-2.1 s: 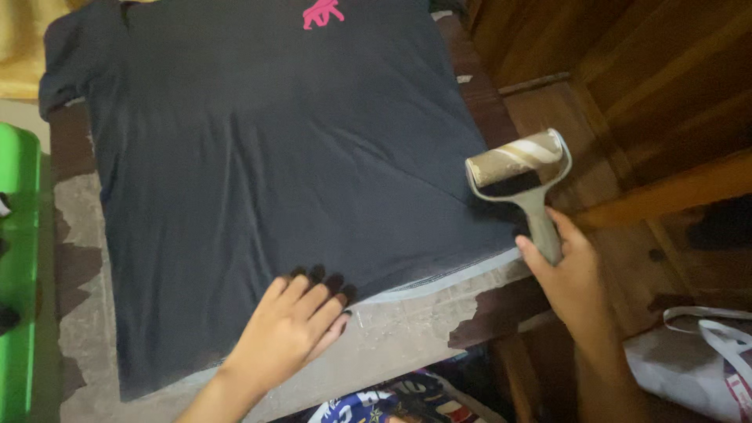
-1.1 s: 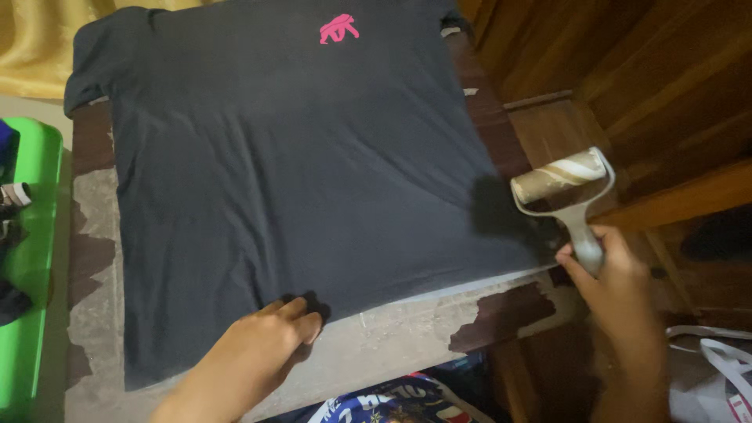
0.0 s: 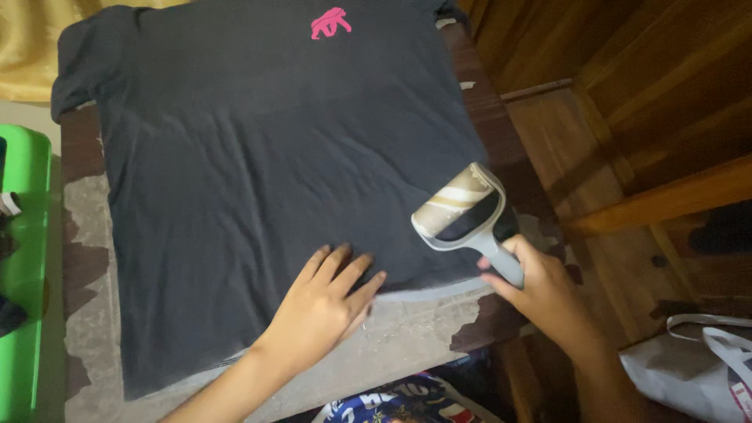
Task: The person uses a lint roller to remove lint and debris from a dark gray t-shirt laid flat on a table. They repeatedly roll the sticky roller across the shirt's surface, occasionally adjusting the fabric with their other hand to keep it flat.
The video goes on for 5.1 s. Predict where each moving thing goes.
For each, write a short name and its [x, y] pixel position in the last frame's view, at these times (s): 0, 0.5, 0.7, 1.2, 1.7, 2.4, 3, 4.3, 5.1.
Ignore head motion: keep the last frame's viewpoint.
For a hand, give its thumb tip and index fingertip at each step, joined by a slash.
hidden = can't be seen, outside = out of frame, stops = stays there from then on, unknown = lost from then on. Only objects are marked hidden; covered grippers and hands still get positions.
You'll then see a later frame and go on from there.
gray-handled lint roller: [469, 222] [498, 216] [522, 206] [547, 212] [550, 211] [546, 198] [607, 184] [453, 172] [296, 207]
dark gray t-shirt with pink logo: [290, 165] [295, 166] [296, 165] [298, 167] [293, 164] [298, 163] [308, 158] [301, 153] [301, 153]
left hand: [369, 305]/[381, 270] [312, 347]/[351, 300] [315, 345]/[354, 296] [330, 337]/[355, 301] [360, 313]/[365, 289] [260, 358]/[243, 292] [154, 366]/[157, 338] [265, 327]/[256, 297] [337, 235]/[281, 193]
right hand: [483, 277]/[492, 261] [511, 264]/[520, 247] [530, 252]/[547, 239] [553, 264]/[572, 237] [542, 271]/[552, 249] [546, 250]/[566, 235] [571, 238]/[594, 225] [464, 229]/[462, 217] [343, 234]/[333, 223]

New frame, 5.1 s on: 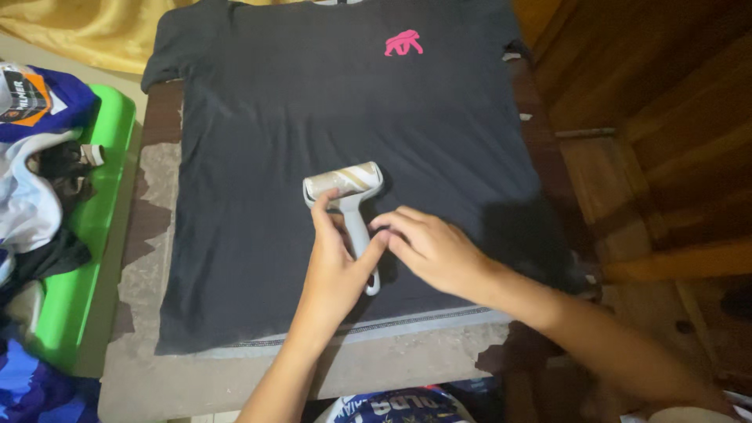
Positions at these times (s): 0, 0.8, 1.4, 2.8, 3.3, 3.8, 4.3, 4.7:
gray-handled lint roller: [348, 203] [341, 228] [341, 263] [338, 215] [334, 259] [331, 240] [333, 207] [325, 258]
left hand: [382, 235]/[335, 187] [354, 274]/[336, 216] [355, 316]/[337, 250] [351, 267]/[340, 219] [343, 321]/[335, 259] [342, 303]/[333, 241] [344, 261]/[333, 211] [335, 324]/[328, 258]
right hand: [387, 236]/[378, 224] [404, 213]/[395, 171] [405, 229]/[398, 183] [408, 224]/[399, 182] [389, 218]/[379, 173] stops

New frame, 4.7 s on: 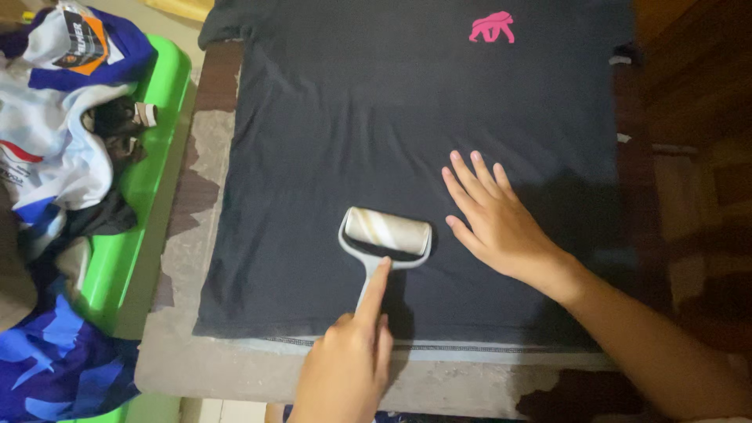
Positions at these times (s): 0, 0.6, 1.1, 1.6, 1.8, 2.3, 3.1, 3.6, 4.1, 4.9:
gray-handled lint roller: [382, 254] [390, 208] [382, 231] [379, 239] [370, 269] [372, 212] [364, 215] [363, 205] [348, 270] [338, 292]
left hand: [385, 323]/[384, 255] [394, 267]/[391, 209] [388, 293]/[384, 229] [384, 302]/[381, 235] [377, 340]/[370, 268] [379, 262]/[376, 209] [371, 268]/[365, 214] [369, 259]/[362, 208] [352, 335]/[349, 269] [345, 361]/[339, 289]
right hand: [448, 220]/[446, 170] [446, 222]/[442, 170] [444, 221]/[441, 169] [442, 221]/[440, 169] [442, 220]/[439, 169] [443, 222]/[441, 171] [444, 220]/[442, 171] [445, 220]/[441, 173] [447, 221]/[443, 172] [436, 231]/[436, 178]

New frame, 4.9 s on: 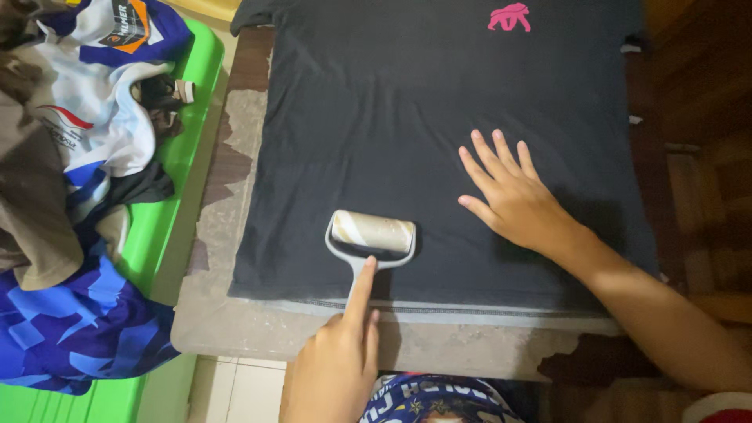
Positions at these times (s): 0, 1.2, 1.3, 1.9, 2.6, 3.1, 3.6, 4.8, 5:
gray-handled lint roller: [368, 255] [383, 216] [382, 239] [397, 210] [403, 214] [392, 257] [401, 232] [373, 243] [374, 201]
left hand: [374, 319]/[369, 253] [394, 274]/[385, 218] [389, 303]/[381, 243] [407, 269]/[399, 214] [411, 272]/[404, 216] [394, 323]/[394, 257] [406, 298]/[403, 235] [370, 310]/[372, 248] [381, 251]/[378, 199]
right hand: [461, 204]/[463, 152] [457, 232]/[460, 177] stops

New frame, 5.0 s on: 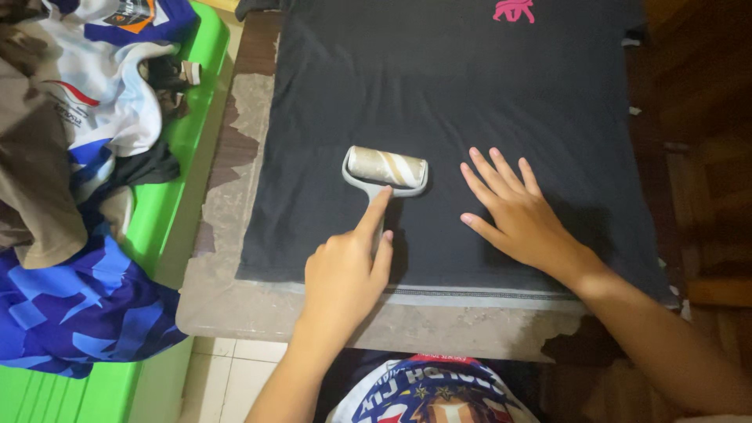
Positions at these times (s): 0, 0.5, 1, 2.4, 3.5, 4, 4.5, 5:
gray-handled lint roller: [382, 188] [370, 261] [383, 198] [381, 175] [379, 183] [338, 206] [329, 260] [346, 173]
left hand: [388, 238]/[386, 186] [375, 323]/[373, 256] [392, 251]/[387, 196] [391, 227]/[384, 173] [390, 236]/[381, 183] [353, 259]/[341, 203] [335, 321]/[331, 249] [355, 220]/[353, 173]
right hand: [464, 220]/[465, 169] [439, 213]/[440, 160] [438, 217]/[439, 165] stops

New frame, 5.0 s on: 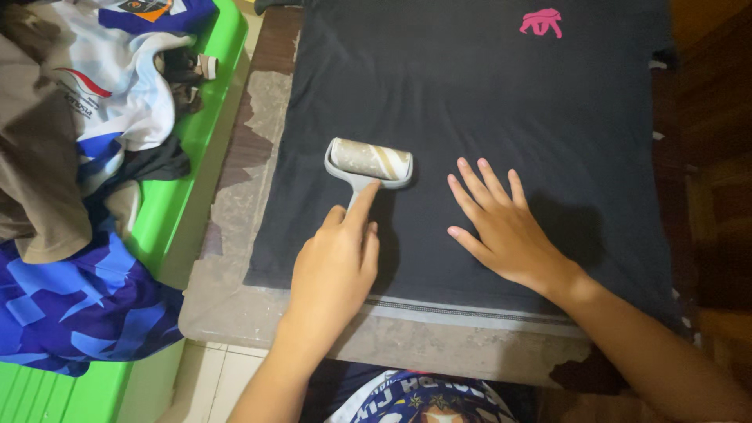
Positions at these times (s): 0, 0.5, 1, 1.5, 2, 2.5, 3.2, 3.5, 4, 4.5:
gray-handled lint roller: [365, 181] [354, 234] [371, 178] [360, 222] [367, 188] [355, 233] [344, 278] [364, 211] [349, 285] [364, 227]
left hand: [372, 229]/[373, 182] [356, 297]/[359, 233] [366, 241]/[377, 179] [358, 285]/[367, 219] [359, 251]/[372, 186] [348, 303]/[360, 230] [349, 343]/[350, 273] [368, 264]/[369, 209] [351, 351]/[356, 278] [372, 284]/[370, 227]

